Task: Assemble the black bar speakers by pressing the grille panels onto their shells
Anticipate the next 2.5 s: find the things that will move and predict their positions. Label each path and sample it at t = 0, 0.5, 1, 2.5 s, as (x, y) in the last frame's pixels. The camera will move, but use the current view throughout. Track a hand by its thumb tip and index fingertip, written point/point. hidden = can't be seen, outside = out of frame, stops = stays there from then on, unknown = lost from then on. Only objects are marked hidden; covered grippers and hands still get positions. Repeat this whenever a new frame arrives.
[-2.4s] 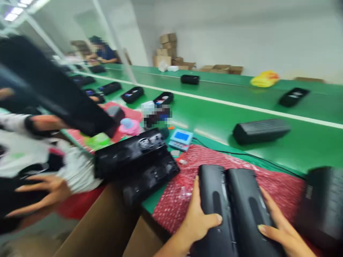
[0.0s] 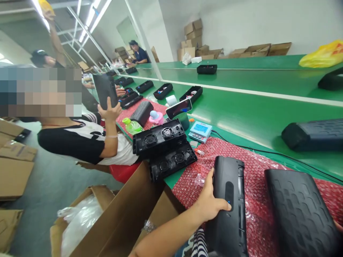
black bar speaker: (229, 207) (231, 207) (236, 206) (235, 186)
black bar speaker: hidden (311, 230) (317, 252) (273, 112)
left hand: (232, 210)/(212, 172) (230, 201)/(213, 168) (230, 194)/(215, 165) (229, 204)/(211, 170)

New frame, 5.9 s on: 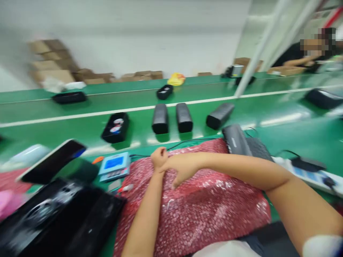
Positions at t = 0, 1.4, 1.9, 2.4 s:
black bar speaker: (236, 141) (203, 170) (205, 167) (205, 167)
left hand: (168, 150)/(166, 150) (203, 193)/(192, 178) (135, 232)/(135, 224) (164, 218)/(166, 212)
right hand: (175, 189)/(158, 178) (209, 178)/(208, 162) unknown

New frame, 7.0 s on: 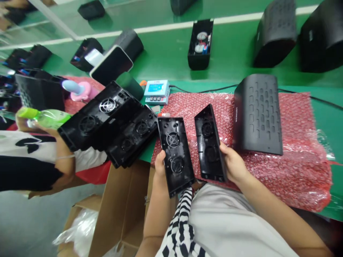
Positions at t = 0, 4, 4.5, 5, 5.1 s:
black grille panel: hidden (200, 120) (210, 142) (204, 137) (199, 134)
black speaker shell with drivers: (200, 44) (219, 26) (247, 53) (293, 101) (303, 99)
left hand: (164, 151)/(181, 146) (154, 153)/(158, 152) (221, 183)/(221, 163) (222, 176)/(216, 156) (207, 174)/(208, 153)

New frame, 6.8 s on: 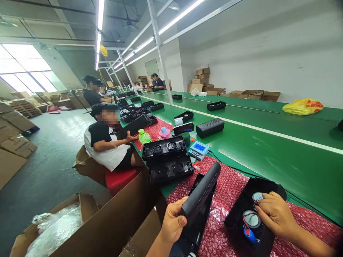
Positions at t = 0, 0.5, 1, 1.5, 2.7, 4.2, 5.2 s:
black grille panel: (202, 191) (199, 192) (206, 195) (248, 215) (257, 212) (252, 214) (232, 195)
black speaker shell with drivers: (254, 216) (242, 207) (249, 216) hidden (252, 219) (250, 219) (235, 201)
left hand: (184, 220)/(194, 207) (180, 219)/(192, 211) (203, 235)/(207, 217) outside (242, 251)/(226, 212) (236, 247)/(227, 212) (240, 204)/(235, 178)
right hand: (255, 206)/(266, 217) (247, 204)/(256, 215) (252, 209)/(258, 215) (278, 202)/(242, 194) (267, 221)/(234, 205) (237, 188)/(234, 180) (247, 194)/(252, 168)

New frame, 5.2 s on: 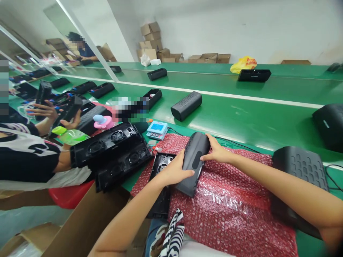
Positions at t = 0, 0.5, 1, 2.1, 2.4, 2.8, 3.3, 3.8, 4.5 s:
left hand: (194, 171)/(190, 149) (199, 169)/(188, 144) stops
right hand: (200, 159)/(205, 134) (202, 158)/(207, 136) (200, 171)/(197, 142) (197, 168)/(193, 149) (194, 169)/(210, 138) (194, 171)/(208, 137) (194, 171)/(208, 136) (195, 169)/(208, 139) (195, 170)/(206, 138)

